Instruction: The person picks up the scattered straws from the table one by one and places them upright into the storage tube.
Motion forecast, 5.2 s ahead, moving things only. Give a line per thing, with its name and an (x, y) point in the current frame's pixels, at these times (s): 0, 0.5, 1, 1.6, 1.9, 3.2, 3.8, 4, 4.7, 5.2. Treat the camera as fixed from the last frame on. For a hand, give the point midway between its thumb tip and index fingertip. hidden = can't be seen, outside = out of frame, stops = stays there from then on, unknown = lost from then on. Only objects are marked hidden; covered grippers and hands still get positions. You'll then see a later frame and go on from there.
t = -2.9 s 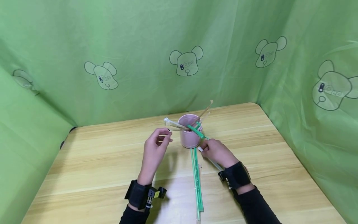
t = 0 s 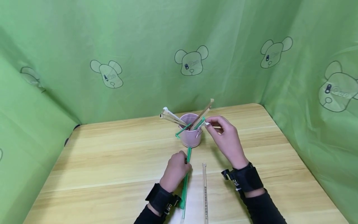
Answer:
green paper-wrapped straw: (185, 177) (180, 176) (172, 158) (159, 125) (161, 126) (179, 129) (175, 129) stops
brown paper-wrapped straw: (205, 194) (205, 194) (205, 194) (205, 194) (205, 194) (205, 194) (204, 192) (206, 191) (198, 169) (199, 169)
left hand: (189, 164) (185, 161) (176, 145) (163, 125) (164, 125) (179, 129) (176, 125) (176, 126) (169, 125) (169, 126)
right hand: (207, 123) (209, 123) (208, 123) (208, 126) (205, 129) (203, 144) (202, 162) (201, 161) (205, 137) (204, 135)

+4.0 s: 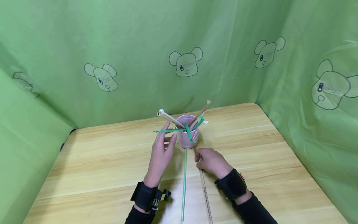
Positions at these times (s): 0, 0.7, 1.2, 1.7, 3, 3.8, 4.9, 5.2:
brown paper-wrapped straw: (205, 193) (196, 171) (198, 171) (200, 144) (213, 120) (194, 132) stops
thin green straw in clear wrapper: (184, 185) (184, 185) (184, 185) (184, 185) (172, 171) (161, 173) (151, 155) (154, 129)
small pink bucket: (187, 134) (187, 134) (187, 134) (187, 134) (187, 134) (184, 143) (187, 140) (187, 140)
left hand: (174, 128) (166, 127) (166, 128) (172, 137) (181, 162) (171, 166) (159, 139) (158, 130)
right hand: (199, 163) (203, 138) (202, 136) (216, 122) (237, 108) (198, 127) stops

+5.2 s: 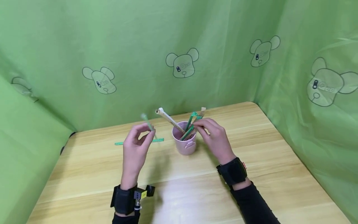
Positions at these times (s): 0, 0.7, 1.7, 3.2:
green paper-wrapped straw: (139, 142) (139, 142) (140, 142) (146, 126)
brown paper-wrapped straw: (191, 133) (191, 135) (191, 134) (198, 130)
thin green straw in clear wrapper: (152, 129) (167, 131) (179, 140) (179, 140)
left hand: (155, 130) (167, 130) (156, 146) (143, 126)
right hand: (196, 126) (195, 127) (193, 129) (205, 119)

